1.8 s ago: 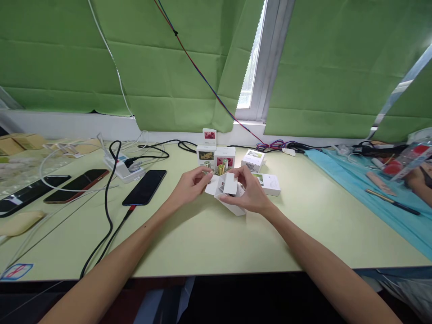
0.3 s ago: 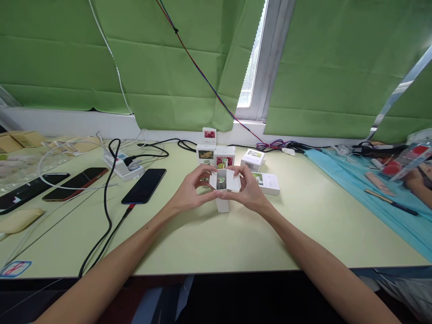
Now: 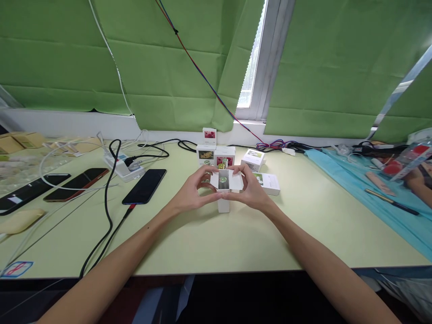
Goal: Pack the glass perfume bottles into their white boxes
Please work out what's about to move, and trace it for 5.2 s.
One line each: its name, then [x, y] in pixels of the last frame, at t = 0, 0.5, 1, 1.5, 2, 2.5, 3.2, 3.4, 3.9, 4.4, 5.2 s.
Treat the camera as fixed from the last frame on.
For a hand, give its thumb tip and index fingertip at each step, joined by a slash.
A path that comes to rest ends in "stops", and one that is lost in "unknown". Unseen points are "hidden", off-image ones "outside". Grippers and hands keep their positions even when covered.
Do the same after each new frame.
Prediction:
left hand: [224, 194]/[221, 174] [224, 197]/[221, 173] [225, 198]/[222, 173] [225, 197]/[226, 179] [223, 197]/[228, 177] [222, 196]/[228, 179] stops
right hand: [222, 198]/[236, 178] [222, 200]/[230, 172] stops

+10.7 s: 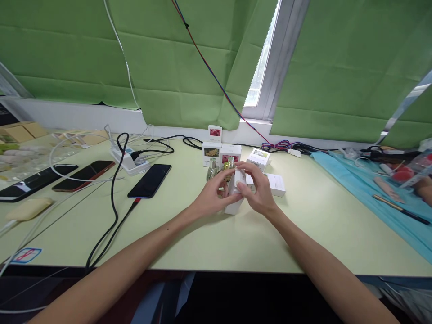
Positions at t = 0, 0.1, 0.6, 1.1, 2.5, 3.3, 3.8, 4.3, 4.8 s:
left hand: [242, 193]/[239, 172] [243, 193]/[239, 172] [243, 193]/[239, 172] [243, 195]/[236, 174] [241, 195]/[239, 183] [239, 195]/[234, 176] [239, 194]/[242, 172] stops
right hand: [238, 182]/[237, 170] [238, 182]/[238, 171] [238, 184]/[238, 175] [238, 183]/[237, 176] [238, 184]/[237, 178] [234, 187]/[235, 170] [232, 187]/[235, 169] stops

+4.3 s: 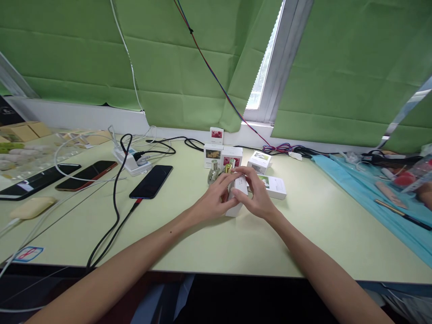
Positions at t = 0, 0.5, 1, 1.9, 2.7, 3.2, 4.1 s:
white perfume box with dark green flower picture: [236, 194] [235, 195] [235, 195] [228, 190] [231, 194] [215, 189] [184, 175]
left hand: [239, 196]/[244, 174] [238, 196]/[243, 175] [237, 196]/[243, 180] [234, 187]/[226, 186] [226, 185]/[231, 185] [224, 186]/[221, 177] [188, 169]/[185, 163]
right hand: [233, 190]/[235, 171] [232, 190]/[233, 172] [231, 191]/[231, 171] [226, 195]/[231, 166] [225, 203]/[231, 173] [223, 199]/[223, 177] [222, 204]/[219, 185]

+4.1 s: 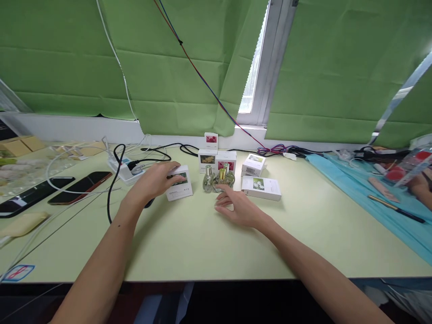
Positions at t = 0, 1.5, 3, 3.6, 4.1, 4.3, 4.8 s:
white perfume box with dark green flower picture: [179, 183] [203, 166] stops
left hand: [183, 176]/[180, 170] [199, 178]/[194, 155] [198, 173]/[196, 155] [220, 194]/[224, 193] [208, 181]/[210, 180] [206, 178]/[206, 175] [210, 182]/[206, 175]
right hand: [217, 209]/[214, 190] [212, 215]/[211, 196] [226, 191]/[225, 191] [239, 188]/[240, 177] [237, 192]/[238, 179] stops

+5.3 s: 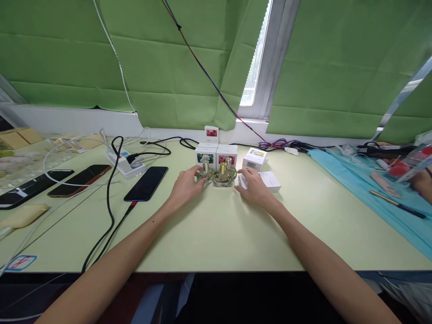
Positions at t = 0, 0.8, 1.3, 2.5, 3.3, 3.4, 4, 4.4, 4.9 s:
white perfume box with light green picture: [261, 182] [261, 182] [260, 183] [260, 185] [259, 189] [258, 189] [256, 192] stops
round glass perfume bottle with silver sprayer: [204, 175] [204, 180] [213, 186] [217, 187] [214, 188] [213, 191] [211, 195] [212, 195] [221, 193]
left hand: [206, 178]/[204, 173] [206, 189]/[208, 175] [223, 197]/[217, 186] [227, 193]/[219, 180] [220, 193]/[220, 188] [218, 193]/[218, 188] [219, 192]/[212, 186] [219, 189]/[210, 186] [223, 187]/[217, 185]
right hand: [237, 186]/[236, 175] [237, 190]/[238, 175] [241, 191]/[237, 177] [247, 176]/[245, 170] [248, 174]/[243, 171] [247, 174]/[242, 171] [245, 177]/[238, 174] stops

